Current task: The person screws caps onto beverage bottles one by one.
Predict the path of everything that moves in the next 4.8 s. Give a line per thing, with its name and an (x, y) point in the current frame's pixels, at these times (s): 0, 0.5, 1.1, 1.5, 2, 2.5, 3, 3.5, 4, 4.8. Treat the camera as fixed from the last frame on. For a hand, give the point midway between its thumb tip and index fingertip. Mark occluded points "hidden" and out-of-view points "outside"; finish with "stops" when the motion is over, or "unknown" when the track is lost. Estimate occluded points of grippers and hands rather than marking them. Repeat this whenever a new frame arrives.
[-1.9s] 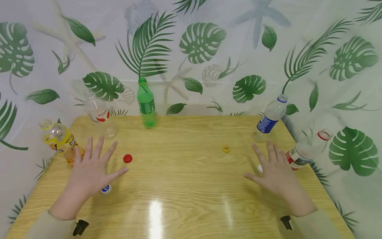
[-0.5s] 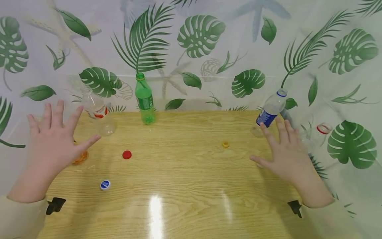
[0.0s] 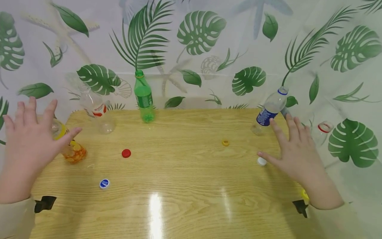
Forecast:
yellow-labeled iced tea bottle: (67, 144) (67, 144) (67, 144) (67, 144) (62, 135) (63, 134) (62, 133) (63, 131) (65, 128) (86, 102)
left hand: (83, 112) (66, 113) (65, 123) (69, 125) (70, 127) (71, 127) (70, 128) (70, 128) (70, 122) (89, 101)
right hand: (264, 134) (259, 134) (248, 129) (245, 130) (237, 132) (232, 137) (229, 140) stops

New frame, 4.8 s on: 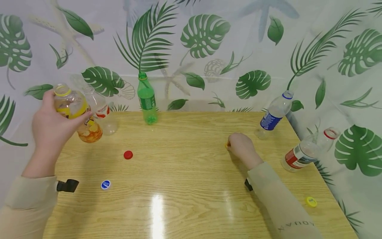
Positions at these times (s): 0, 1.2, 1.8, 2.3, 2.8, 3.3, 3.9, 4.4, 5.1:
yellow-labeled iced tea bottle: (79, 115) (142, 123) (160, 141) (175, 149) (188, 153) stops
orange-yellow bottle cap: (227, 145) (228, 145) (228, 145) (228, 145) (228, 145) (228, 144) (228, 145) (228, 145) (224, 134)
left hand: (92, 103) (155, 114) (175, 131) (189, 138) (200, 143) (202, 145) (199, 146) stops
right hand: (231, 145) (231, 144) (231, 145) (231, 145) (231, 145) (231, 145) (232, 146) (232, 145) (230, 136)

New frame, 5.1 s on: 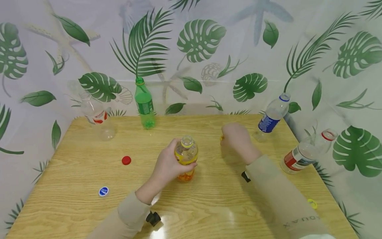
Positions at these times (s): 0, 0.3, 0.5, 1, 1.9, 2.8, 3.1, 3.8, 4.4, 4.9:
orange-yellow bottle cap: (222, 137) (219, 130) (217, 126) (212, 120) (191, 130) (187, 139) stops
right hand: (228, 139) (226, 133) (224, 129) (221, 125) (200, 132) (197, 140) stops

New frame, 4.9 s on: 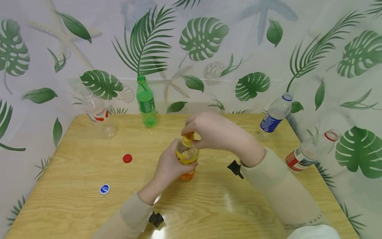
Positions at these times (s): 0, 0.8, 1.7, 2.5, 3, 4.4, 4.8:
right hand: (196, 139) (195, 143) (195, 141) (197, 141) (196, 142) (198, 153) (198, 154)

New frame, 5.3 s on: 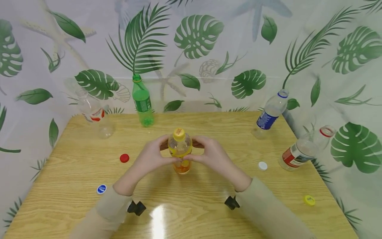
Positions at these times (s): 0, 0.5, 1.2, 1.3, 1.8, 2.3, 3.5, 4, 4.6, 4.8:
yellow-labeled iced tea bottle: (181, 151) (171, 140) (154, 131) (152, 131) (148, 131) stops
orange-yellow bottle cap: (179, 133) (169, 122) (151, 113) (148, 112) (143, 113) (142, 113) stops
left hand: (186, 146) (177, 136) (163, 128) (161, 127) (157, 128) (156, 128) (156, 127) (156, 127) (153, 125) (150, 122)
right hand: (191, 147) (182, 137) (166, 128) (165, 128) (160, 128) (159, 129) (160, 127) (159, 127) (170, 125) (176, 123)

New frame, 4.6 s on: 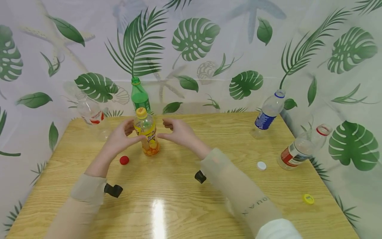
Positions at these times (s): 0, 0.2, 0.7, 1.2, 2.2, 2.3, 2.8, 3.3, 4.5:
left hand: (152, 126) (149, 124) (141, 120) (123, 113) (86, 98) (86, 99) (85, 107) (96, 113) (106, 115)
right hand: (169, 127) (175, 125) (189, 121) (209, 119) (246, 128) (247, 130) (252, 141) (256, 153) (260, 165)

